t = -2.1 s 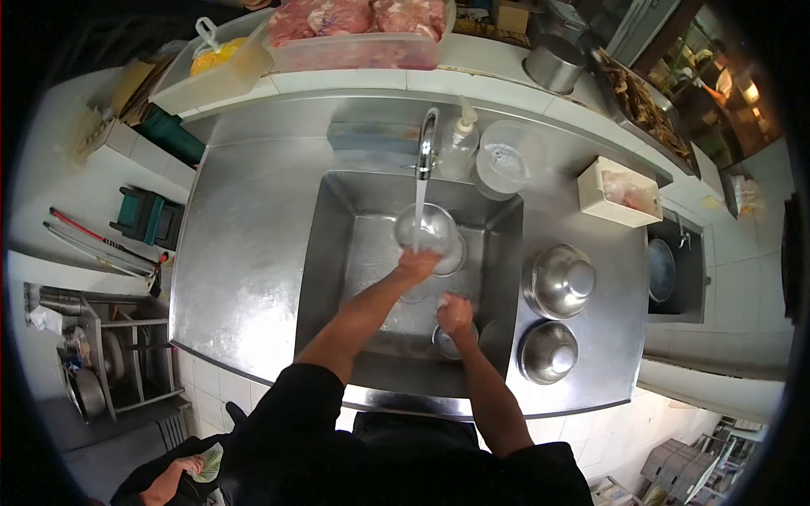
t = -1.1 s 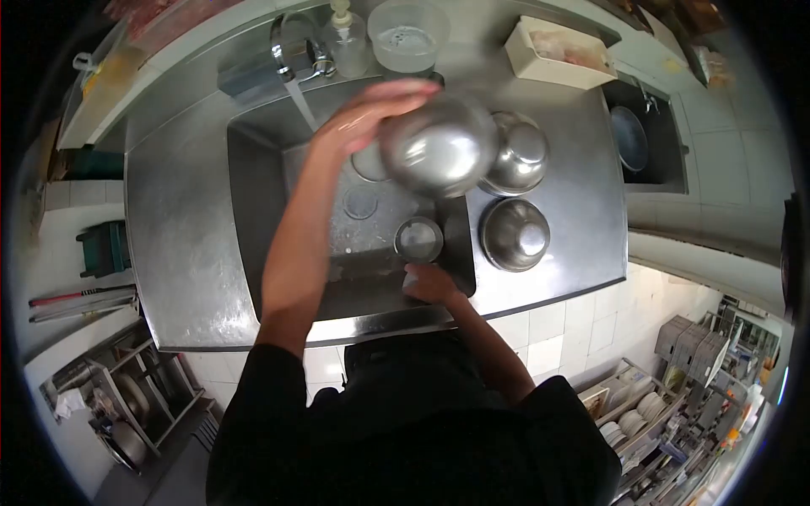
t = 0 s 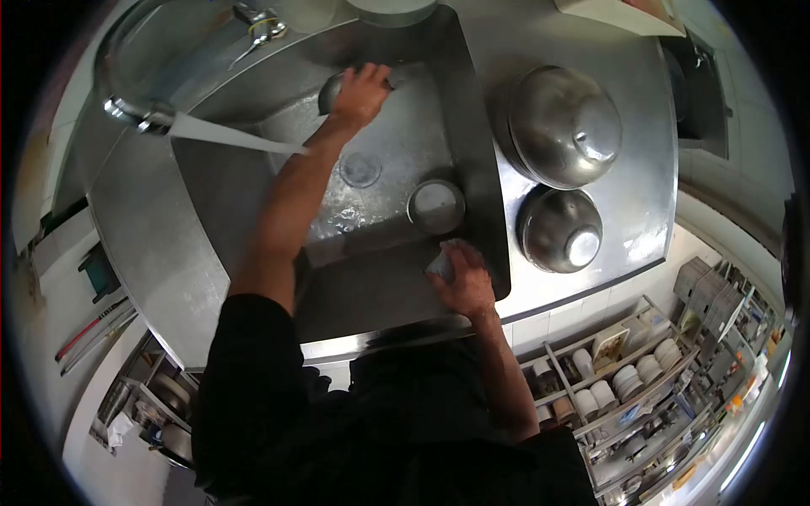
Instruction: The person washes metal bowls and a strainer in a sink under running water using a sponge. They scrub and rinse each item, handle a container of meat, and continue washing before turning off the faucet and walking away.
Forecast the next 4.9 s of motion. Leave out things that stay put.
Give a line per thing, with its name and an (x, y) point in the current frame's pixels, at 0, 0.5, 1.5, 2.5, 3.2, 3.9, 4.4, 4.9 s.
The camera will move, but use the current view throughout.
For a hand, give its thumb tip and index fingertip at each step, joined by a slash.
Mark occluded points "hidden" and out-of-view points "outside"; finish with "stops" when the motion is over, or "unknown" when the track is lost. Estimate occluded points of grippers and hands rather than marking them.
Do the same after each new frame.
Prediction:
steel mixing bowl: (342, 92) (351, 153) (317, 174) (374, 180) (362, 100) (302, 164) (333, 170) (346, 95)
light blue sponge: (442, 264) outside (415, 64) (397, 180) (413, 124) (297, 185) (300, 142) (400, 222)
left hand: (374, 92)/(375, 89) (321, 133)/(324, 126) (303, 159)/(307, 141) (349, 160)/(354, 139) (340, 119)/(312, 96) (271, 184)/(282, 170) (286, 177)/(294, 169) (344, 91)/(352, 85)

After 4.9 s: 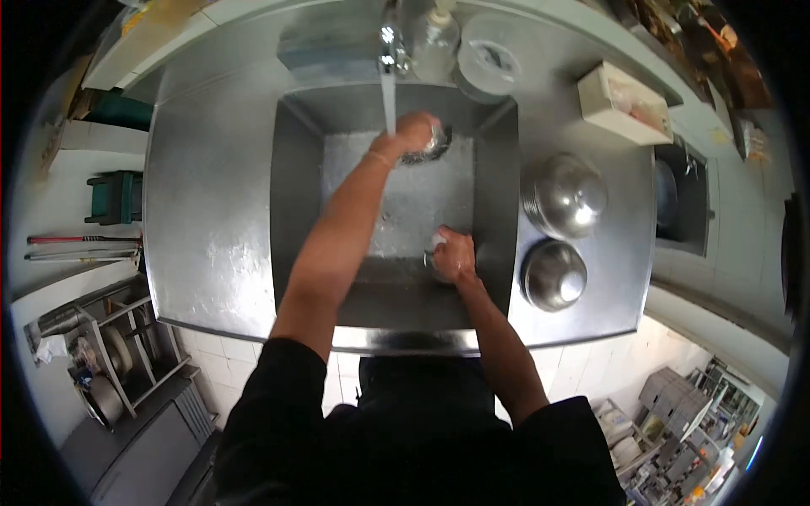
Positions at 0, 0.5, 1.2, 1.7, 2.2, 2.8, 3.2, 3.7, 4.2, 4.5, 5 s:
steel mixing bowl: (425, 139) (517, 213) (571, 196) stops
small steel bowl: (438, 263) (438, 263) (449, 257) (404, 186) (421, 182) (437, 135) (414, 163) (407, 171) (421, 158) (384, 168) (565, 283)
light blue sponge: (438, 242) (434, 290) (456, 297) (439, 173) (455, 173) (472, 173) (427, 139) (457, 100) (497, 51) stops
left hand: (429, 134)/(434, 133) (544, 221)/(562, 189) (435, 248)/(429, 246) (385, 171)/(384, 163) (399, 163)/(405, 156) (420, 130)/(434, 116) (397, 158)/(404, 158) (376, 153)/(388, 152) (423, 139)/(430, 141) (356, 151)/(368, 147) (377, 71)/(383, 70)
right hand: (443, 246)/(440, 240) (442, 298)/(438, 295) (461, 273)/(454, 270) (439, 175)/(448, 159) (399, 177)/(408, 179) (452, 156)/(466, 151) (417, 128)/(441, 127) (390, 165)/(387, 161) (425, 100)/(439, 81) (368, 151)/(359, 141) (589, 284)/(600, 274)

